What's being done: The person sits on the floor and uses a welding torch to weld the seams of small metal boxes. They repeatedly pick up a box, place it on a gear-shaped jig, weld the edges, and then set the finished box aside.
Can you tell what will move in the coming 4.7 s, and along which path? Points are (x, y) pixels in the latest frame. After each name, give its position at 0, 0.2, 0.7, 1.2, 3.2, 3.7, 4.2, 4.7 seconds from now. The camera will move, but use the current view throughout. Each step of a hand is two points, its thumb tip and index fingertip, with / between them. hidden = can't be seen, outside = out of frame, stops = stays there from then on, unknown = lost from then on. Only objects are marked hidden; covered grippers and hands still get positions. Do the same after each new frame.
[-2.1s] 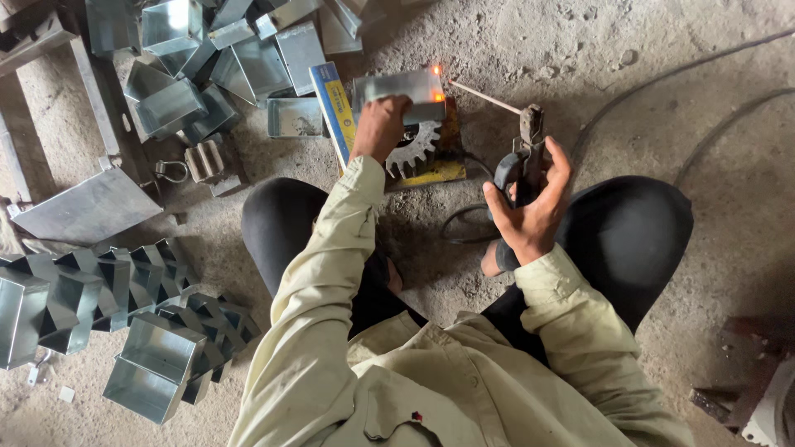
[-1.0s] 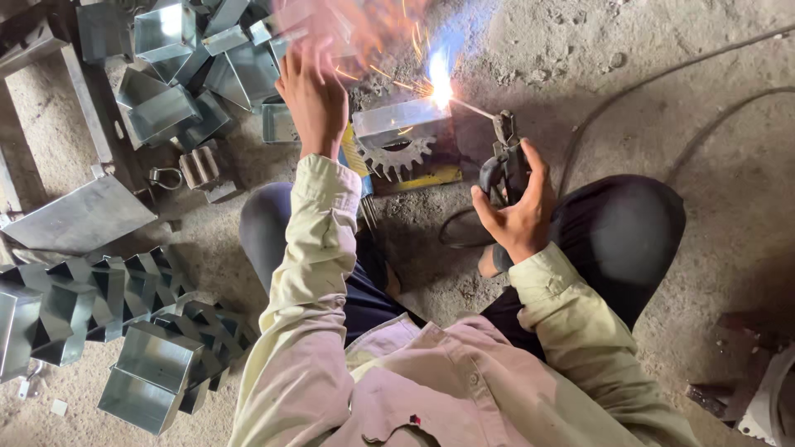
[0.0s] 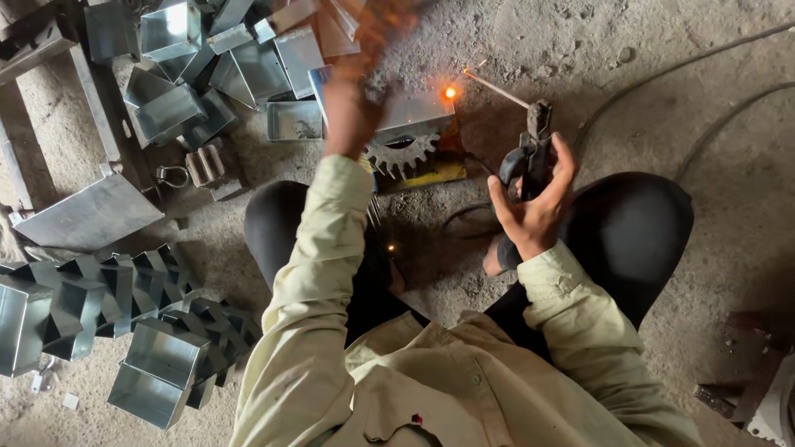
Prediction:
electrode holder with welding rod: (533, 154) (529, 157) (517, 160) (510, 164) (527, 155) (518, 163) (505, 164) (507, 158)
small galvanized metal box: (407, 118) (409, 113) (400, 100) (397, 103) (390, 94) (204, 44) hidden hidden
small galvanized metal box: (165, 351) (165, 351) (165, 351) (165, 351) (165, 351) (165, 351) (154, 351) (195, 345)
left hand: (393, 85)/(374, 55) (411, 122)/(404, 104) (403, 90)/(396, 91) (401, 109)/(402, 117) (375, 56)/(383, 65) (241, 87)/(237, 42) (203, 329)/(185, 334) (224, 312)/(211, 315)
right hand: (493, 179)/(556, 139) (490, 181)/(552, 139) (483, 186)/(542, 140) (479, 190)/(530, 142) (488, 182)/(549, 136) (486, 188)/(538, 147) (465, 184)/(509, 140) (472, 183)/(522, 137)

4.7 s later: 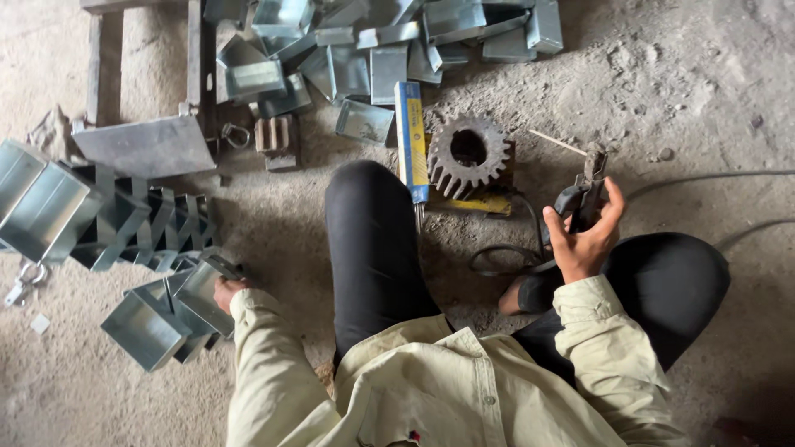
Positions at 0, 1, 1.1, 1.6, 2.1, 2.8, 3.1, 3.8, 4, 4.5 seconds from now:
electrode holder with welding rod: (588, 196) (586, 174) (581, 172) (575, 172) (571, 171) (595, 186) (572, 177) stops
small galvanized metal box: (207, 294) (482, 122) stops
left hand: (242, 273)/(226, 274) (474, 149)/(483, 110) (477, 146)/(483, 108) (447, 41)/(444, 34) (448, 50)/(446, 44) (465, 89)/(467, 79) (462, 71)/(466, 69) (462, 67)/(463, 56) (460, 70)/(451, 63) (457, 73)/(458, 69)
right hand: (547, 211)/(607, 181) (549, 189)/(612, 153) (546, 189)/(605, 151) (543, 191)/(599, 152) (539, 189)/(595, 152) (576, 186)/(612, 172) (538, 195)/(594, 158) stops

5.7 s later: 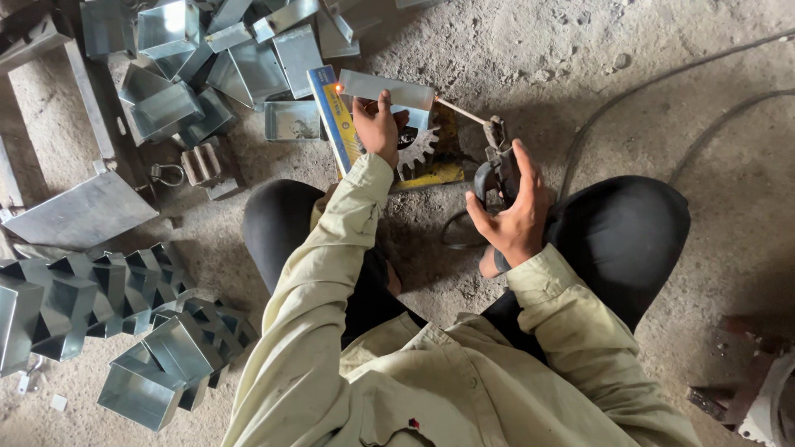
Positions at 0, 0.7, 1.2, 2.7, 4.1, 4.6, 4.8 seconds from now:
electrode holder with welding rod: (501, 166) (498, 161) (500, 159) (512, 161) stops
small galvanized metal box: (388, 98) (387, 101) (385, 101) (372, 113) (407, 122) stops
left hand: (385, 93)/(378, 98) (367, 71)/(365, 92) (361, 78)/(356, 82) (391, 124)/(398, 120) (357, 54)/(338, 20) stops
right hand: (471, 194)/(519, 141) (474, 193)/(516, 139) (474, 192)/(518, 137) (479, 189)/(532, 142) (483, 194)/(530, 143) (486, 196)/(534, 143) (488, 193)/(539, 144)

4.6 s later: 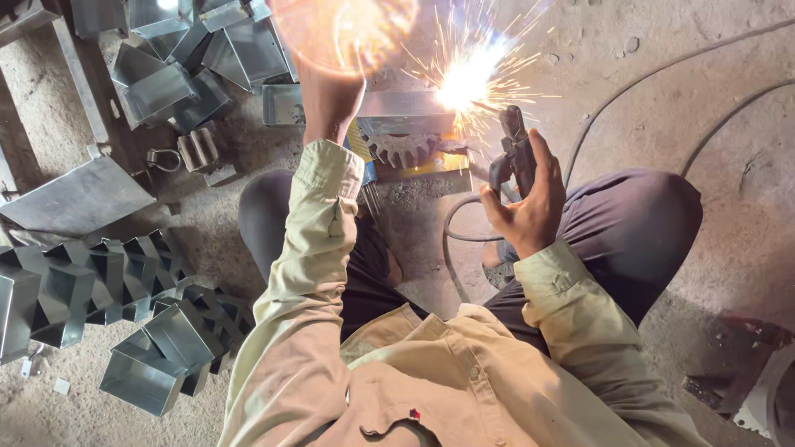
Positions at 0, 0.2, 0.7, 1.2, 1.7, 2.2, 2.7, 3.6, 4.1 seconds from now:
electrode holder with welding rod: (517, 153) (519, 152) (527, 149) (504, 157) (497, 148) (496, 146) (501, 140) (527, 140) (528, 141)
small galvanized metal box: (404, 110) (404, 110) (411, 103) (389, 82) (387, 83) (390, 82) (391, 80) (385, 80) outside
left hand: (353, 40)/(334, 5) (355, 35)/(332, 2) (408, 120)/(403, 95) (387, 78)/(384, 81) (391, 81)/(392, 91) (380, 78)/(391, 87) (376, 73)/(390, 82) (374, 66)/(381, 80) outside
right hand: (486, 186)/(536, 131) (488, 184)/(541, 132) (489, 182)/(550, 131) (472, 183)/(525, 130) (467, 176)/(518, 122) (468, 173)/(518, 119) (471, 173)/(521, 117) (485, 166)/(548, 117) (489, 160)/(548, 113)

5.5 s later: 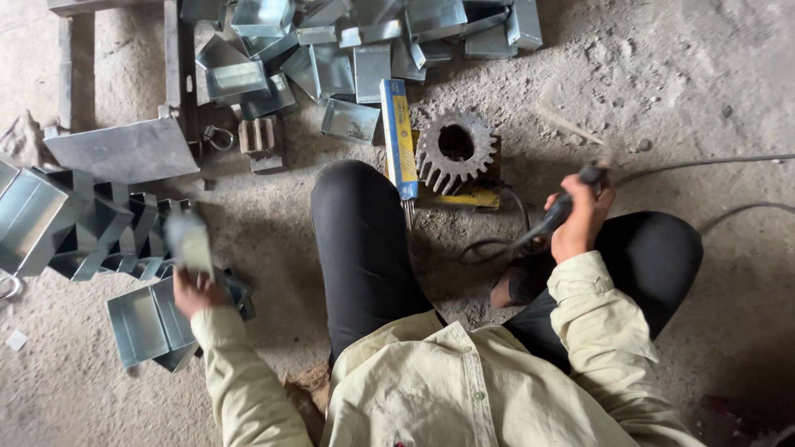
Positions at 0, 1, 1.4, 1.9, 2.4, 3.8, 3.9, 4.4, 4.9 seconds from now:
electrode holder with welding rod: (571, 199) (546, 157) (544, 153) (548, 151) (558, 147) (540, 154) (540, 155) (540, 152) (549, 151)
small galvanized metal box: (190, 246) (463, 111) (462, 108) (462, 108) (462, 108) (442, 105) stops
left hand: (184, 261)/(184, 252) (455, 137)/(461, 94) (399, 38)/(398, 28) (395, 51)/(387, 24) (376, 33)/(373, 12) (441, 111)/(434, 116) (434, 111)/(429, 118) (408, 76)/(412, 88) (396, 95)/(403, 104)
right hand: (575, 178)/(596, 171) (520, 176)/(565, 141) (518, 175)/(560, 141) (520, 176)/(562, 138) (524, 173)/(571, 142) (512, 178)/(555, 141) (512, 178)/(554, 142) (513, 179)/(554, 142) (517, 174)/(563, 142)

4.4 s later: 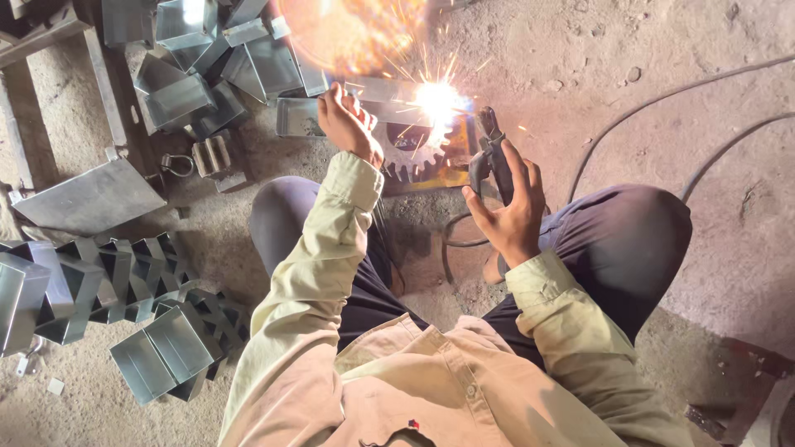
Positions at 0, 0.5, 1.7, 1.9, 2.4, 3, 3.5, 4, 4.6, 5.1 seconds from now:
electrode holder with welding rod: (494, 155) (504, 152) (512, 156) (512, 154) (503, 161) (506, 157) (511, 154) (518, 153) (498, 161) (496, 164)
small galvanized metal box: (391, 99) (391, 99) (410, 115) (408, 119) (408, 130) (408, 130) (408, 130) (407, 94) (399, 107) (400, 105)
left hand: (333, 84)/(341, 98) (335, 99)/(346, 107) (401, 131)/(411, 130) (403, 104)/(406, 107) (386, 80)/(395, 67) (358, 77)/(359, 55) (345, 73)/(344, 65) (411, 115)/(395, 98) (401, 102)/(389, 106) (345, 91)/(345, 103)
right hand: (469, 190)/(507, 143) (473, 185)/(518, 141) (479, 184)/(531, 143) (479, 185)/(532, 143) (478, 189)/(519, 144) (481, 187)/(524, 145) (481, 185)/(530, 144) (483, 181)/(536, 142) (474, 193)/(516, 145) (475, 194)/(510, 145)

